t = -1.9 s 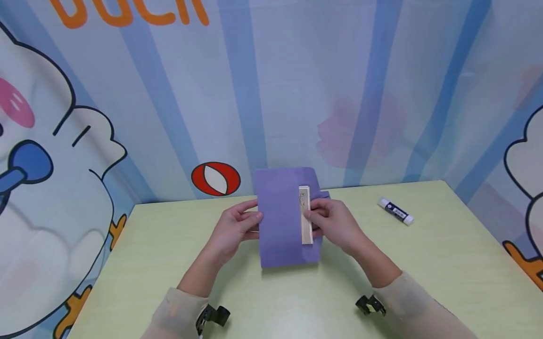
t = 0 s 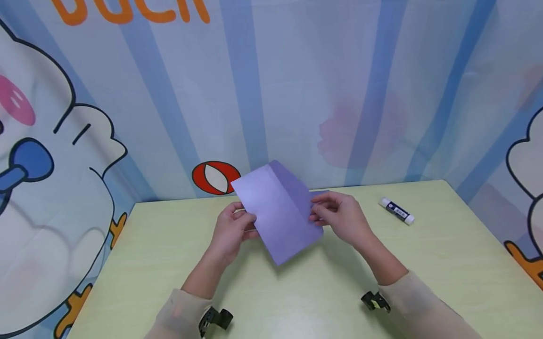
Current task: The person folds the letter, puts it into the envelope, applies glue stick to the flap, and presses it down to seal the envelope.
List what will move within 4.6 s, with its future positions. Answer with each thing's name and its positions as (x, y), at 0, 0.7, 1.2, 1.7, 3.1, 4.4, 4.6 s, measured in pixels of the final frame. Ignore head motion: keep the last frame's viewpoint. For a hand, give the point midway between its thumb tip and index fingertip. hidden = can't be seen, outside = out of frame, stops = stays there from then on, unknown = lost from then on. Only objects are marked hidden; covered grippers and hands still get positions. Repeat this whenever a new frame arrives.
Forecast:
purple envelope: (276, 213) (275, 206) (284, 215) (292, 237) (299, 257) stops
left hand: (255, 207) (263, 213) (246, 210) (250, 233) (253, 241) (255, 209) (256, 209)
right hand: (308, 203) (309, 211) (318, 210) (324, 223) (342, 227) (382, 206) (382, 210)

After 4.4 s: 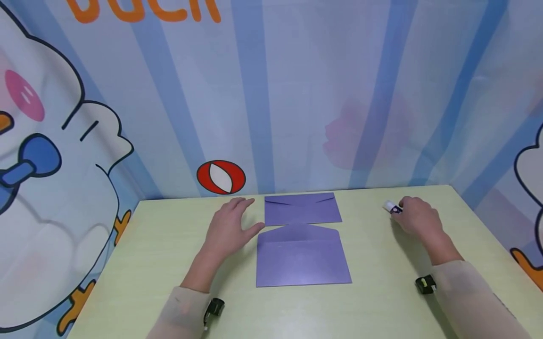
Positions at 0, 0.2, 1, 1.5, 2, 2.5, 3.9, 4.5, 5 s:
navy and white glue stick: (397, 210) (396, 210) (359, 197) (318, 210) (296, 222) (288, 221) stops
translucent glue stick cap: (388, 205) (388, 207) (351, 189) (322, 194) (308, 211) (303, 212) (301, 221) (302, 220) (306, 219)
left hand: (259, 209) (260, 210) (268, 207) (286, 210) (296, 219) (290, 219) (286, 220) stops
right hand: (386, 209) (386, 213) (349, 197) (315, 204) (297, 218) (296, 214) (299, 214) (298, 214) (301, 218)

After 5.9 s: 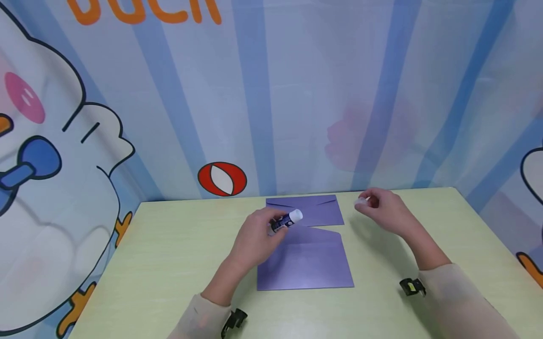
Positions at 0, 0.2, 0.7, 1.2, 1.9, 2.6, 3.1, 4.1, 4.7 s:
translucent glue stick cap: (360, 202) (373, 204) (385, 210) stops
left hand: (286, 219) (287, 218) (286, 217) (285, 216) (278, 210) stops
right hand: (350, 201) (362, 202) (374, 208) (377, 208) (331, 202) (292, 218) stops

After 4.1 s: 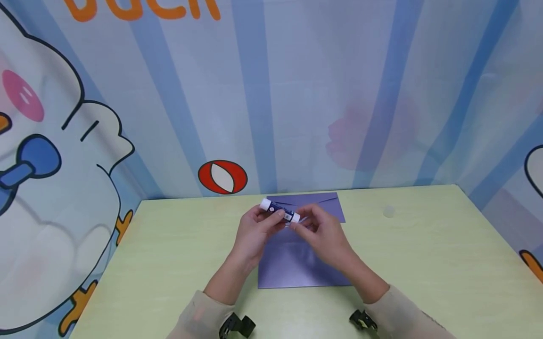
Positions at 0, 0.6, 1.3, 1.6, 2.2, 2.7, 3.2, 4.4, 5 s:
navy and white glue stick: (281, 211) (281, 211) (281, 211) (281, 211) (282, 212) (282, 212) (283, 213) (289, 209) (317, 199)
right hand: (291, 217) (291, 218) (291, 218) (291, 219) (291, 219) (292, 217) (292, 218) (294, 211) (318, 201)

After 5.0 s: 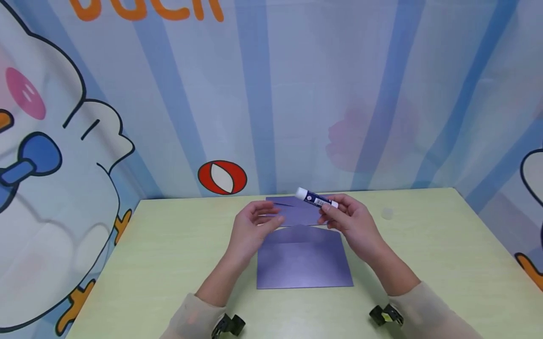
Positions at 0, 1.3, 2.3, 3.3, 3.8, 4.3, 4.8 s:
navy and white glue stick: (316, 200) (319, 231) (314, 245) (291, 246) (291, 248) (302, 250) (313, 248)
left hand: (278, 208) (279, 254) (279, 255) unknown
right hand: (318, 202) (321, 228) (310, 238) (286, 241) (286, 242) (298, 245) (309, 243)

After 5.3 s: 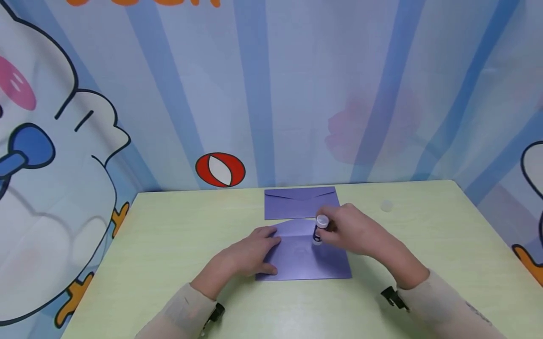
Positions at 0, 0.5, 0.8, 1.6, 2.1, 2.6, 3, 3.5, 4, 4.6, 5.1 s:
navy and white glue stick: (320, 231) (320, 217) (318, 212) (309, 192) (297, 191) (292, 191) stops
left hand: (278, 248) (278, 247) (279, 244) (288, 200) (291, 188) (287, 186) stops
right hand: (316, 227) (316, 214) (317, 208) (312, 194) (301, 195) stops

